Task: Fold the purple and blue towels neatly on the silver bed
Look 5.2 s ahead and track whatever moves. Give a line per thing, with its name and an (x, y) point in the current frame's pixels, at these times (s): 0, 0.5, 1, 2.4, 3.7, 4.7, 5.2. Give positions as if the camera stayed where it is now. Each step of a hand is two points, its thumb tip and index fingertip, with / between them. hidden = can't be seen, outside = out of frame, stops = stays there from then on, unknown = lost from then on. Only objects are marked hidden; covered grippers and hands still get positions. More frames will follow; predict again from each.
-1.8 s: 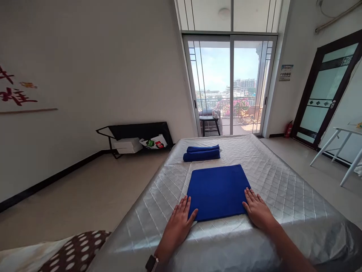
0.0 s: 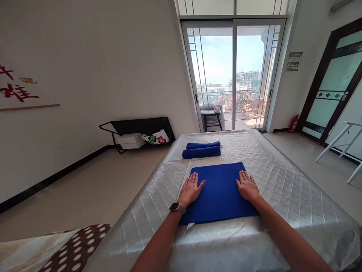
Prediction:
left hand: (205, 181)/(198, 174) (201, 182)/(194, 174) (209, 181)/(203, 173) (202, 171)/(196, 166) (196, 183)/(191, 176) (230, 193)/(229, 183) (188, 206)/(187, 195)
right hand: (236, 179)/(239, 171) (233, 168)/(235, 161) (232, 168)/(236, 162) (235, 175)/(238, 167) (237, 182)/(239, 173) (239, 189)/(241, 179) (242, 196)/(239, 187)

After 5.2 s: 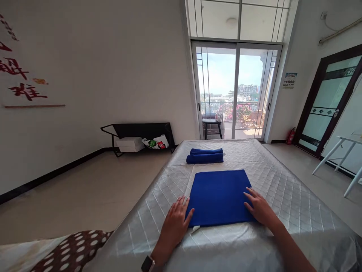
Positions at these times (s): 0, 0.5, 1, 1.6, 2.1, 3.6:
blue towel: (222, 196) (221, 194) (222, 193) (228, 190) (251, 206) (244, 152)
left hand: (192, 209)/(191, 199) (189, 225)/(193, 223) (193, 224)/(193, 221) (188, 215)/(196, 209) (192, 188)/(198, 187) (225, 167)/(228, 165)
right hand: (245, 201)/(242, 193) (254, 220)/(250, 219) (254, 210)/(250, 213) (260, 197)/(256, 199) (315, 187)/(304, 182) (259, 160)/(256, 161)

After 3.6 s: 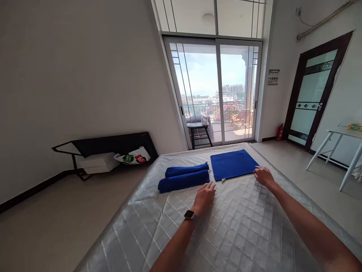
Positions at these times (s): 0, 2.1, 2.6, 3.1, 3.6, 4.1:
blue towel: (184, 181) outside outside outside outside outside
right hand: (255, 174)/(251, 174) outside outside outside outside outside

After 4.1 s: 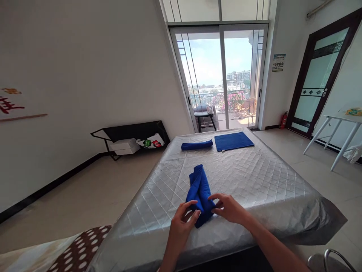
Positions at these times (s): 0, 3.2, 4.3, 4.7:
blue towel: (200, 193) (203, 171) (210, 180) (208, 184)
left hand: (198, 209)/(197, 203) (119, 143)/(119, 147) (152, 211)/(155, 210) (148, 199)/(153, 196)
right hand: (212, 211)/(206, 201) (286, 127)/(284, 127) (273, 183)/(271, 186) (264, 177)/(263, 179)

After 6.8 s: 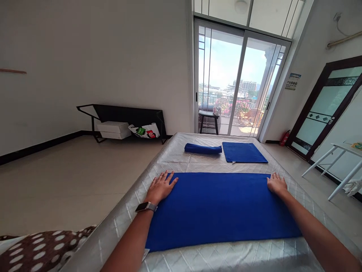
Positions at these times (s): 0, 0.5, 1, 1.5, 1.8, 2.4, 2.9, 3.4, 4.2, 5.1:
right hand: (267, 176)/(269, 172) (193, 185)/(197, 175) (253, 179)/(254, 173) (251, 175)/(251, 169) (200, 185)/(202, 176) (264, 178)/(267, 173) (241, 175)/(243, 168) (224, 192)/(229, 180) (229, 205)/(229, 189) (264, 194)/(265, 187)

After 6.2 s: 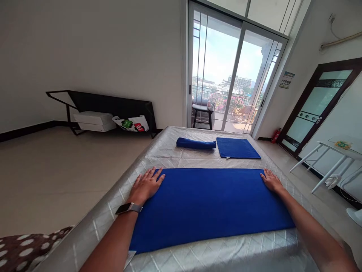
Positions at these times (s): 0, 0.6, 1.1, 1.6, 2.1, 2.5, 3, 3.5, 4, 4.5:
blue towel: (212, 205) (212, 205) (212, 205) (220, 199) (212, 195) (194, 199) (190, 206) (196, 204) (191, 202) (188, 207)
right hand: (261, 173)/(264, 168) (262, 202)/(260, 191) (294, 208)/(296, 205) (298, 218)/(294, 217) (278, 209)/(274, 206) (259, 216)/(254, 215) (233, 173)/(234, 172) (231, 157)/(229, 156) (164, 156)/(160, 158) (152, 171)/(148, 170)

